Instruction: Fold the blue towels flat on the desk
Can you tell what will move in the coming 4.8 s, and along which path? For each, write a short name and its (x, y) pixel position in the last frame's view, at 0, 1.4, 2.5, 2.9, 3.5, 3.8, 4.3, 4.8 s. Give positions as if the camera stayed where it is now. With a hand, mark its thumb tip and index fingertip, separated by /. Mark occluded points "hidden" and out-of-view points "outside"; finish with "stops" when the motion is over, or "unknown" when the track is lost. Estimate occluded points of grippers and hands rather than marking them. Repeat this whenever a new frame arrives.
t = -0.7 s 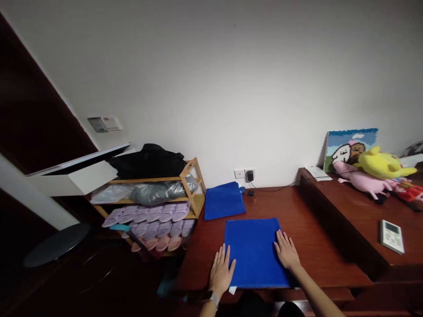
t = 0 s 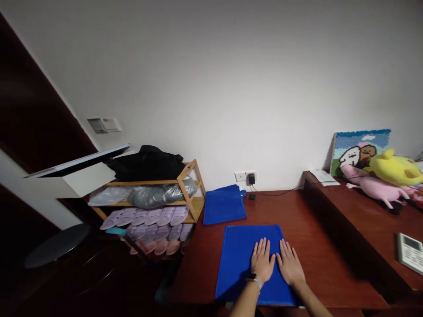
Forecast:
left hand: (274, 254)/(271, 239) (274, 241)/(272, 229) (230, 242)/(230, 234) (243, 241)/(240, 230) (272, 240)/(269, 229) (243, 236)/(238, 226) (237, 233)/(233, 224) (270, 234)/(268, 224)
right hand: (278, 255)/(281, 242) (274, 238)/(274, 229) (275, 235)/(275, 227) unknown

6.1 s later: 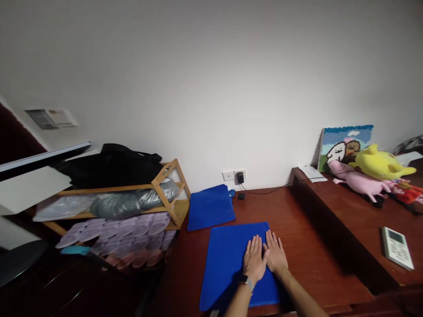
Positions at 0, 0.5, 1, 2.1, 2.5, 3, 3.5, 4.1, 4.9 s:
left hand: (267, 250)/(263, 235) (217, 266)/(210, 252) (219, 263)/(213, 249) (217, 281)/(211, 262) (248, 281)/(248, 261) (231, 292)/(225, 271) (214, 301)/(211, 278) (225, 297)/(226, 274) (218, 313)/(214, 288)
right hand: (265, 245)/(265, 233) (266, 248)/(267, 236) (268, 260)/(269, 246) (272, 279)/(273, 261) (271, 281)/(272, 262) (272, 282)/(272, 263) (275, 293)/(275, 272) (274, 299)/(274, 277) (275, 300)/(276, 277)

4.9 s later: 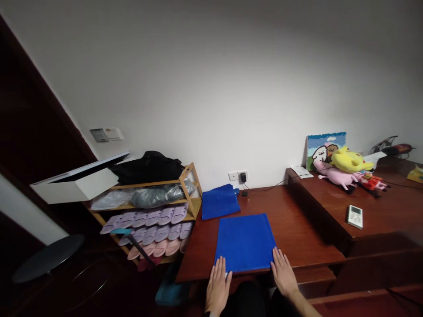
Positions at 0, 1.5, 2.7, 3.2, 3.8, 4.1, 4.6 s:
left hand: (229, 273)/(225, 257) (236, 252)/(230, 242) (251, 245)/(247, 232) (227, 245)/(221, 235) (244, 236)/(238, 225) (261, 238)/(259, 226) (226, 238)/(220, 230)
right hand: (272, 263)/(272, 250) (268, 254)/(270, 243) (264, 242)/(267, 232) (264, 235)/(266, 227) (263, 232)/(265, 224) stops

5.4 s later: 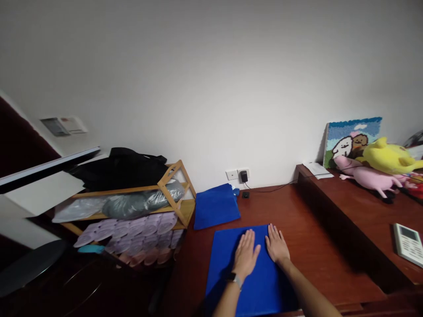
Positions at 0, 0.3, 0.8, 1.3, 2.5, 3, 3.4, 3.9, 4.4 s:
blue towel folded into a square: (244, 268) (244, 268) (244, 268) (244, 273) (282, 215) (282, 205) stops
blue towel with white tag: (216, 206) (216, 206) (216, 206) (216, 206) (216, 206) (216, 206) (216, 206) (216, 206) (210, 220)
left hand: (257, 248)/(254, 232) (268, 241)/(266, 229) (212, 249)/(209, 238) (195, 267)/(194, 257) (192, 268)/(193, 256) unknown
right hand: (267, 238)/(269, 227) (268, 240)/(268, 228) (267, 238)/(269, 228) (262, 255)/(263, 240) (274, 226)/(278, 213) (277, 214)/(281, 203) (267, 209)/(264, 204) (234, 260)/(225, 256) (228, 231)/(226, 232)

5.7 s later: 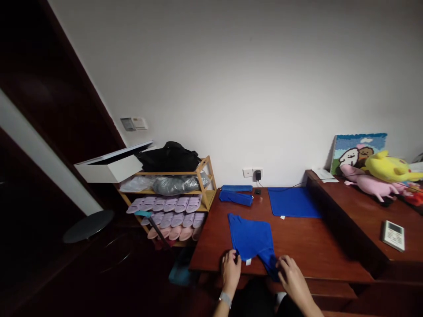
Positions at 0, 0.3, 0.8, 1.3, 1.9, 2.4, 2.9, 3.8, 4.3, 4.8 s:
blue towel with white tag: (252, 240) (253, 239) (252, 238) (253, 252) (276, 294) (265, 229) (259, 239) (260, 245) stops
left hand: (238, 254)/(238, 251) (241, 258)/(243, 258) (246, 251)/(246, 250) (213, 244)/(207, 240) (179, 255)/(176, 249) (195, 199)/(193, 195) (205, 253)/(203, 253) (199, 266)/(196, 263) (210, 247)/(209, 239) (217, 232)/(217, 225)
right hand: (278, 268)/(271, 265) (250, 260)/(245, 254) (245, 252)/(248, 257) unknown

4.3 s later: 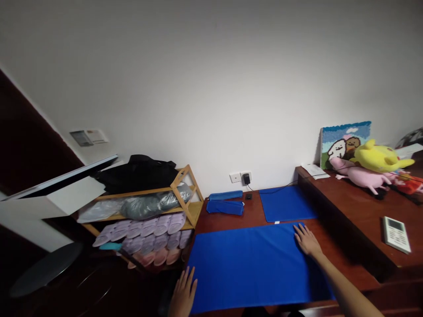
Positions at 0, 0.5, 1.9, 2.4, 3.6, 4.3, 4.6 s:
left hand: (196, 280)/(196, 267) (205, 257)/(205, 247) (208, 243)/(207, 234) (208, 243)/(207, 234) (207, 241)/(206, 232) (210, 249)/(208, 238) (210, 248)/(209, 237)
right hand: (296, 234)/(295, 226) (301, 235)/(300, 226) (299, 231)/(303, 222) (293, 227)/(295, 220) (301, 230)/(304, 222) (287, 231)/(289, 223) (241, 240)/(242, 229)

